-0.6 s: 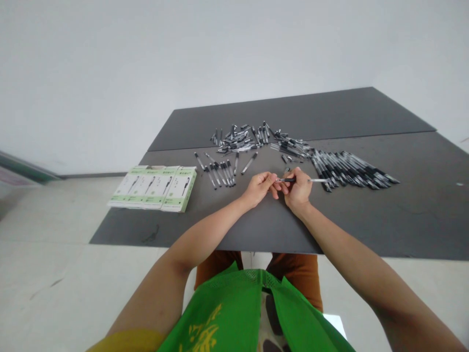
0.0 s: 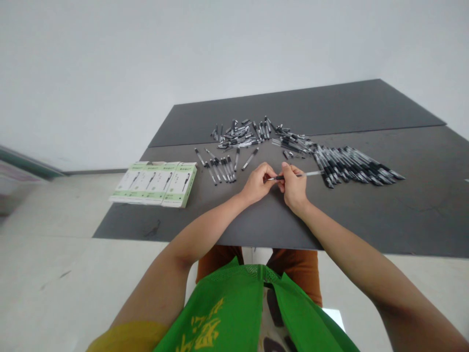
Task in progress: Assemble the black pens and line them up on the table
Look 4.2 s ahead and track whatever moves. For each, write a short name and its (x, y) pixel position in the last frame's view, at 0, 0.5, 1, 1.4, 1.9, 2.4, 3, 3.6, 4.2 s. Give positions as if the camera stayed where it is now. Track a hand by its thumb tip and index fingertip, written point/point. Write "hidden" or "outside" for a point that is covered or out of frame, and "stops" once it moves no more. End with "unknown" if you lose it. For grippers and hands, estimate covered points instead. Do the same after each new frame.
black gel pen: (295, 176) (299, 172) (295, 172) (293, 172) (295, 171) (304, 168) (329, 160) (340, 161) (318, 168)
left hand: (282, 179)/(275, 176) (276, 180)/(276, 186) (276, 181)/(274, 182) (275, 177)/(276, 184) (274, 179)/(273, 180) (231, 155)/(235, 150) (233, 154)/(237, 152) (281, 155)/(289, 151) (275, 166)/(273, 163)
right hand: (284, 160)/(285, 175) (283, 159)/(288, 175) (277, 161)/(285, 175) (277, 162)/(285, 175) (279, 160)/(282, 174) (288, 154)/(292, 167) (348, 141)/(319, 156) (352, 143)/(332, 155) (322, 149)/(306, 163)

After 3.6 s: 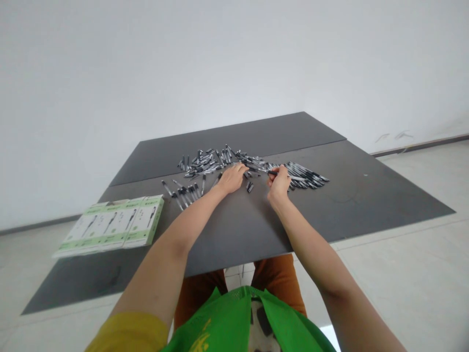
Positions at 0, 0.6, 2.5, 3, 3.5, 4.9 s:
black gel pen: (281, 175) (267, 183) (324, 150) (322, 159) hidden hidden
left hand: (241, 176)/(248, 171) (238, 185)/(236, 184) (232, 186)/(225, 179) (233, 188)/(227, 180) (235, 194)/(238, 189) (236, 197)/(243, 201)
right hand: (285, 161)/(276, 171) (265, 168)/(259, 180) (311, 152)/(317, 153) (313, 161)/(327, 162) (304, 166)/(307, 167) (249, 171)/(253, 168)

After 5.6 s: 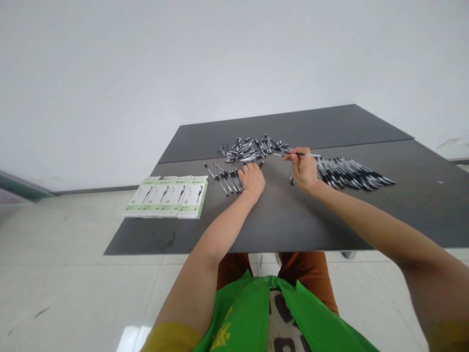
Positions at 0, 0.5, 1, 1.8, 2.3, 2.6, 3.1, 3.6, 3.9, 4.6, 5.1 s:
black gel pen: (259, 166) (259, 166) (271, 165) (285, 174) (288, 173) (276, 166) (319, 169) (349, 159) (340, 161) (303, 179) (294, 183)
black gel pen: (301, 154) (315, 153) (315, 152) hidden hidden hidden hidden hidden hidden hidden hidden
left hand: (255, 170)/(254, 168) (261, 171)/(255, 172) (268, 170)/(269, 157) (276, 174)/(283, 173) (278, 175)/(282, 174) (277, 168)/(276, 164) (288, 180)/(287, 171) (298, 169)/(296, 167) (283, 166)/(283, 167) (282, 173)/(279, 174) (285, 177)/(280, 183)
right hand: (292, 154)/(288, 152) (311, 155)/(301, 156) (319, 165)/(315, 148) (299, 180)/(290, 174) (288, 181)/(295, 160) (282, 186)/(297, 162) (303, 174)/(299, 172) (333, 159)/(329, 165) (325, 161)/(320, 166) (296, 181)/(296, 179) (294, 185)/(295, 185)

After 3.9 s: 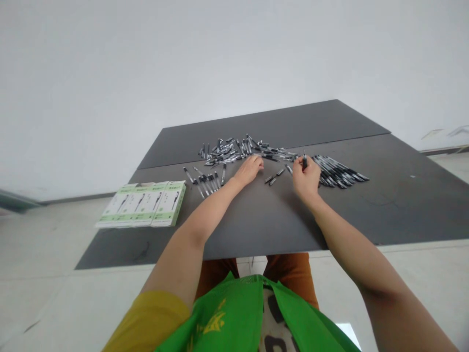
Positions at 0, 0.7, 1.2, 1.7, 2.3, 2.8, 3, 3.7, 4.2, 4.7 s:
black gel pen: (304, 163) (276, 181) (268, 185) (268, 188) (266, 191) (264, 192) (264, 193) (264, 194) (264, 194) (267, 191)
left hand: (262, 168)/(262, 168) (256, 176)/(254, 177) (257, 181)/(254, 186) (258, 185)/(258, 186) (257, 192)/(261, 184) (259, 194)/(254, 175) (255, 188)/(257, 192) (258, 191)/(257, 193) (257, 191)/(257, 194) (256, 188)/(258, 188)
right hand: (298, 162)/(294, 167) (272, 182)/(274, 181) (271, 187)/(273, 186) (273, 188)/(273, 189) (267, 192)/(268, 192) (268, 191)/(270, 192) (268, 191)/(270, 191) (267, 191)/(270, 192) (268, 192)/(270, 192) (268, 199)/(269, 194)

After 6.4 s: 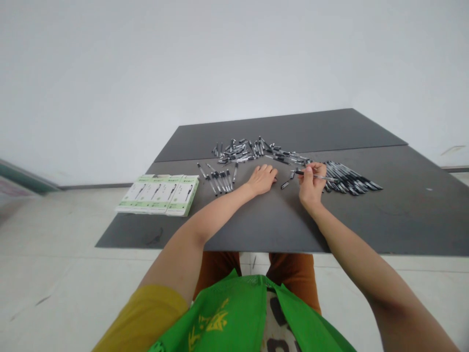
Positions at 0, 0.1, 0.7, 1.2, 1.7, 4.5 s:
black gel pen: hidden (307, 173) (294, 178) (290, 182) (290, 182) hidden
left hand: (275, 180)/(274, 177) (274, 179)/(271, 176) (275, 185)/(279, 172) (270, 192)/(277, 195) (273, 189)/(271, 185) (263, 178)/(269, 176)

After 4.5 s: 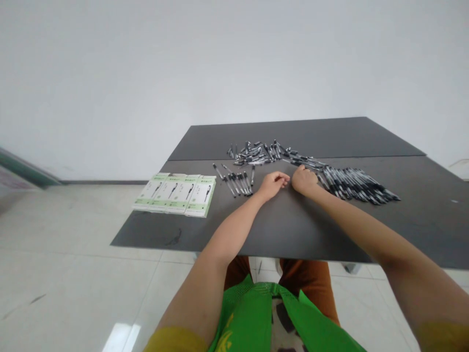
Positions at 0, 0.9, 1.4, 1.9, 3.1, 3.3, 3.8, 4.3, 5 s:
black gel pen: hidden hidden hidden hidden (293, 175) (295, 173) (288, 180) (308, 170) (327, 165)
left hand: (283, 182)/(289, 181) (287, 183)/(290, 182) (274, 172)/(276, 175) (283, 185)/(284, 187) (282, 182)/(279, 178) (280, 177)/(279, 172) (288, 175)/(293, 169) (293, 180)/(283, 164) (290, 181)/(287, 183)
right hand: (298, 175)/(303, 172) (288, 177)/(293, 163) (286, 175)/(295, 169) (303, 167)/(308, 163) (295, 179)/(295, 179) (299, 180)/(299, 179) (292, 185)/(291, 185) (308, 178)/(310, 178) (334, 166)/(326, 169)

